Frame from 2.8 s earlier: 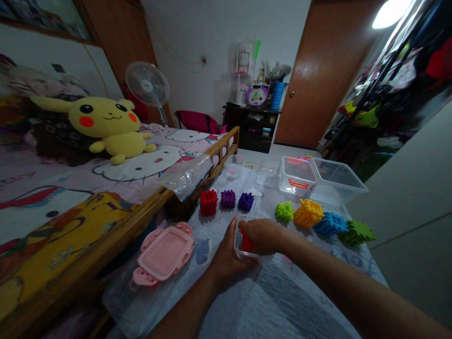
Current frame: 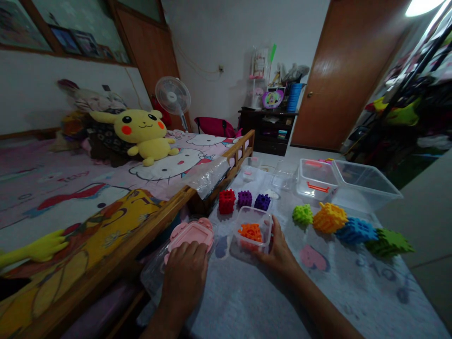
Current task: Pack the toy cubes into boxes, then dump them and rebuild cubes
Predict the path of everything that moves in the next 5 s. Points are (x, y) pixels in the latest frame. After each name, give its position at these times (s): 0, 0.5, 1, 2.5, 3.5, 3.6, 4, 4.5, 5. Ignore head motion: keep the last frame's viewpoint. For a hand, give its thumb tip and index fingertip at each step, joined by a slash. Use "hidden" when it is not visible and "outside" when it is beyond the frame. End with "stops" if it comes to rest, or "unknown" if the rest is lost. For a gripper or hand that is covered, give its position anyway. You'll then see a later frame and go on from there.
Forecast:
small clear square box: (253, 233) (253, 249) stops
pink snap lid: (191, 240) (205, 236) (214, 243) (255, 227) stops
left hand: (203, 252)/(205, 256) (209, 251)/(211, 258) (217, 260)/(222, 265) (235, 218)/(233, 221) (237, 220)/(241, 217) stops
right hand: (252, 249)/(271, 215) (270, 253)/(280, 215) (260, 251)/(277, 214) (275, 226)/(273, 222) (272, 225)/(268, 223) stops

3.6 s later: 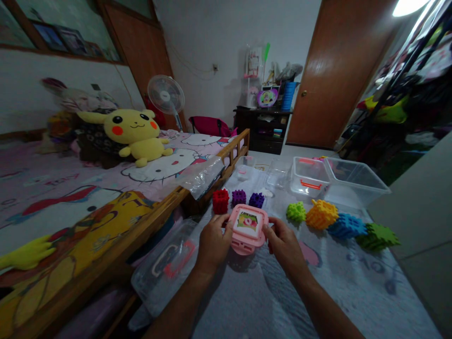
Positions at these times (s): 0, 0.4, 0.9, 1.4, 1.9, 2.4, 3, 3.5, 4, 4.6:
small clear square box: (245, 248) (245, 248) (245, 247) (246, 247) (244, 242) (243, 240) (241, 239) (254, 195) (243, 177) (236, 183)
pink snap lid: (246, 226) (247, 225) (247, 225) (247, 225) (244, 225) (243, 224) (240, 223) (257, 180) (244, 168) (237, 174)
left hand: (230, 220)/(235, 217) (231, 220)/(235, 217) (232, 219)/(235, 218) (232, 219)/(235, 218) (233, 246)/(235, 218) (229, 244)/(236, 220) (231, 244)/(225, 217) (248, 256)/(240, 228) (251, 267)/(256, 242) (254, 269)/(260, 245)
right hand: (264, 223)/(261, 222) (264, 223)/(260, 223) (263, 221)/(261, 222) (263, 221)/(262, 221) (237, 253)/(243, 205) (238, 249)/(239, 204) (240, 249)/(238, 206) (256, 199)/(254, 163) (242, 182)/(244, 160) (234, 185)/(235, 169)

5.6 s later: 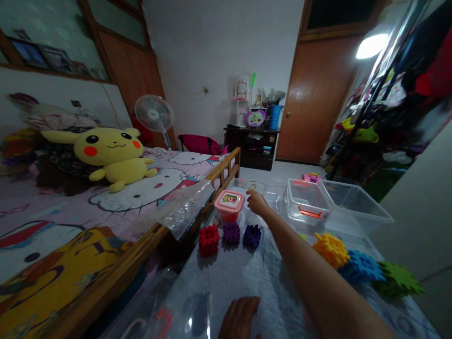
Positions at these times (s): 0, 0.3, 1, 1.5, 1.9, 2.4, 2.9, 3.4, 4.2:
clear box with pink latches: (240, 187) (240, 187) (247, 181) (263, 185) (277, 272) (263, 309) (266, 309) (264, 305) (263, 303)

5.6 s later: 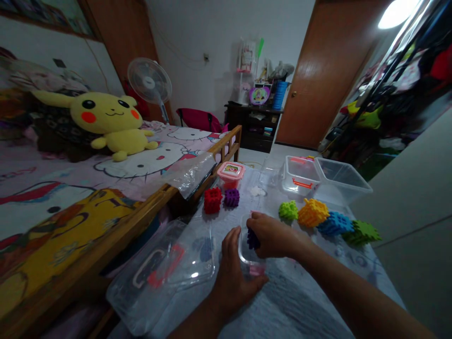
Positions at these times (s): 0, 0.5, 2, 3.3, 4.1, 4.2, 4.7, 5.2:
small clear lid with pale handle: (150, 266) (150, 266) (150, 266) (149, 263) (147, 274) (146, 274) (158, 259) (161, 254)
large clear lid with red handle: (159, 270) (159, 270) (159, 270) (159, 270) (159, 270) (161, 282) (170, 277) (169, 279)
left hand: (258, 272)/(239, 231) (257, 272)/(240, 231) (203, 276)/(206, 269) (186, 233)/(175, 218) (203, 240)/(200, 226) (191, 237)/(193, 224) (172, 260)/(180, 254) (180, 254)/(178, 252)
right hand: (258, 250)/(250, 235) (249, 252)/(244, 236) (279, 243)/(276, 237) stops

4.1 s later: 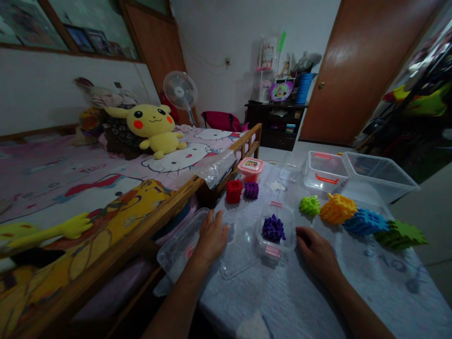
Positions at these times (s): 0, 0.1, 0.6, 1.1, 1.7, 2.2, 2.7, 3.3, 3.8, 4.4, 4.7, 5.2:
small clear lid with pale handle: (182, 245) (182, 244) (189, 235) (192, 232) (190, 229) (191, 227) (240, 228) (295, 220) (301, 200) (273, 219) (274, 221) (273, 224)
large clear lid with red handle: (194, 250) (193, 252) (199, 249) (199, 249) (209, 253) stops
left hand: (225, 224)/(223, 212) (215, 220)/(217, 209) (200, 236)/(207, 233) (206, 233)/(204, 232) (209, 226)/(209, 229) (191, 220)/(192, 221) (228, 209)/(227, 204) (280, 211)/(268, 203) (269, 204)/(267, 204) (262, 199)/(262, 196) (268, 203)/(266, 198) (267, 210)/(268, 205)
right hand: (297, 236)/(293, 231) (297, 236)/(293, 231) (297, 237)/(293, 232) (298, 236)/(293, 232) (298, 236)/(294, 231) (299, 237)/(293, 231) (313, 231)/(309, 229) (298, 251)/(294, 205) (314, 229)/(308, 215) (299, 239)/(288, 226) (293, 249)/(280, 231) (288, 253)/(277, 235)

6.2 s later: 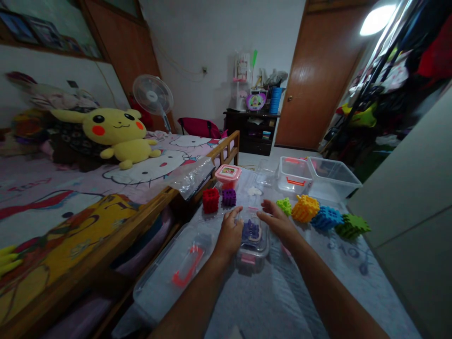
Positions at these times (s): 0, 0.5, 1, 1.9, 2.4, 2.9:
clear box with pink latches: (251, 241) (251, 241) (251, 241) (250, 242) (251, 239) (252, 225)
stack of dark violet toy pieces: (251, 232) (251, 232) (251, 232) (248, 231) (250, 232) (252, 218)
small clear lid with pale handle: (252, 234) (252, 233) (252, 234) (250, 235) (252, 232) (253, 219)
left hand: (242, 221)/(243, 208) (244, 219)/(243, 207) (242, 220)/(240, 208) (243, 222)/(241, 217) (238, 228)/(238, 224) (241, 226)/(242, 215)
right hand: (258, 212)/(260, 202) (252, 214)/(250, 207) (254, 218)/(255, 204) (246, 257)/(246, 228) (256, 251)/(269, 218) (261, 228)/(269, 231)

